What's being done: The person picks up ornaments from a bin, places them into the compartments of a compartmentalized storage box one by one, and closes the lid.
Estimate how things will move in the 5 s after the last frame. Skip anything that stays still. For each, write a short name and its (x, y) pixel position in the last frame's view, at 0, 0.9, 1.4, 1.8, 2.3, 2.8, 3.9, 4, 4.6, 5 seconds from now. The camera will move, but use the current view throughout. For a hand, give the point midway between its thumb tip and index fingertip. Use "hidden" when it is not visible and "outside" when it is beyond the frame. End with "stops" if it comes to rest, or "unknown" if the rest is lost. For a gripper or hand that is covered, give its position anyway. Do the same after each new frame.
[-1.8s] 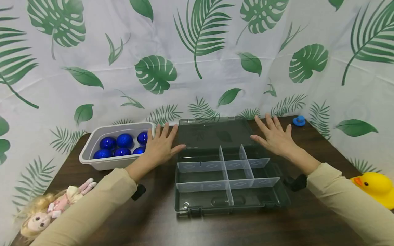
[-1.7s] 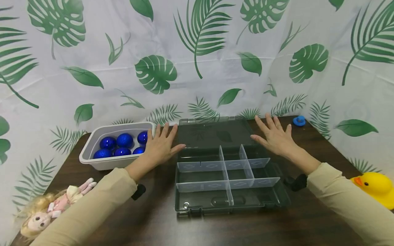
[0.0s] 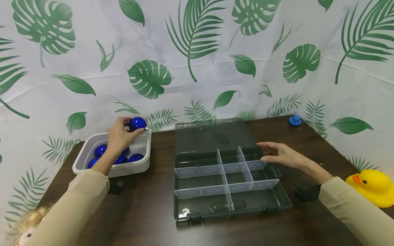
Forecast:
shiny blue ball ornament: (139, 124) (249, 145) (251, 152) (252, 153) (253, 157) stops
matte blue ball ornament: (136, 158) (136, 158) (136, 158) (136, 158) (136, 158) (136, 158) (143, 131) (166, 134) (229, 152) (231, 159)
left hand: (142, 125) (251, 144) (249, 148) (250, 152) (245, 154) (166, 141) (149, 130) (168, 131) (233, 150) (214, 148)

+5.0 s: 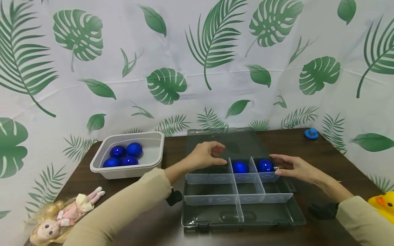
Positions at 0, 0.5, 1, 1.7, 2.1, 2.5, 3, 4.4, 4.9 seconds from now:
matte blue ball ornament: (134, 150) (134, 150) (136, 150) (176, 142) (204, 161) (205, 168) stops
shiny blue ball ornament: (129, 161) (129, 161) (129, 161) (129, 161) (129, 161) (129, 161) hidden (218, 150) (267, 170)
left hand: (226, 155) (146, 138) (140, 145) (177, 139) (205, 157) (206, 164) (163, 148) (221, 146) (268, 168)

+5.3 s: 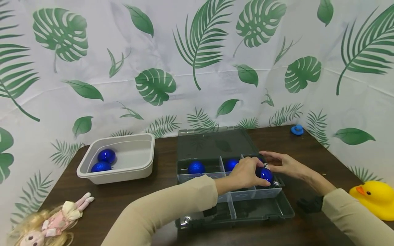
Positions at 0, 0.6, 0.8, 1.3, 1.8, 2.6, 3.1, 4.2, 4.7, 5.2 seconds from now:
shiny blue ball ornament: (106, 156) (106, 156) (106, 156) (106, 156) (110, 155) (140, 137) (230, 158) (239, 184) stops
left hand: (268, 175) (199, 149) (151, 141) (112, 146) (113, 149) (142, 135) (229, 156) (181, 159) (113, 156) (114, 164)

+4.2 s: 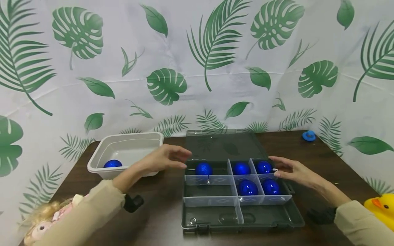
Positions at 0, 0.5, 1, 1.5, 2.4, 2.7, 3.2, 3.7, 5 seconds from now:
matte blue ball ornament: (113, 164) (113, 164) (117, 163) (134, 147) (214, 179) (211, 185) (218, 162) stops
left hand: (190, 161) (123, 155) (123, 162) (139, 143) (217, 174) (215, 183) (203, 164) (189, 138) (185, 171)
right hand: (274, 166) (274, 165) (274, 165) (274, 165) (274, 165) (274, 165) (276, 160) (268, 144) (293, 166)

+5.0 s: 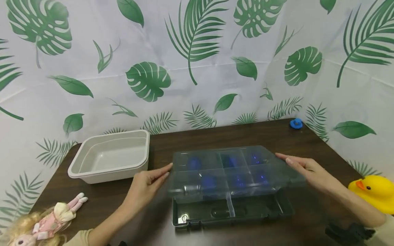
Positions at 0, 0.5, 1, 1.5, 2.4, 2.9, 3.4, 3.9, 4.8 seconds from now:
translucent gray compartment box with hinged lid: (230, 183) (229, 173) (223, 161) (222, 159) stops
left hand: (172, 170) (181, 173) (180, 164) unknown
right hand: (282, 157) (275, 161) (265, 149) (262, 147) (236, 161) (202, 196) (199, 195) (194, 191) (263, 186)

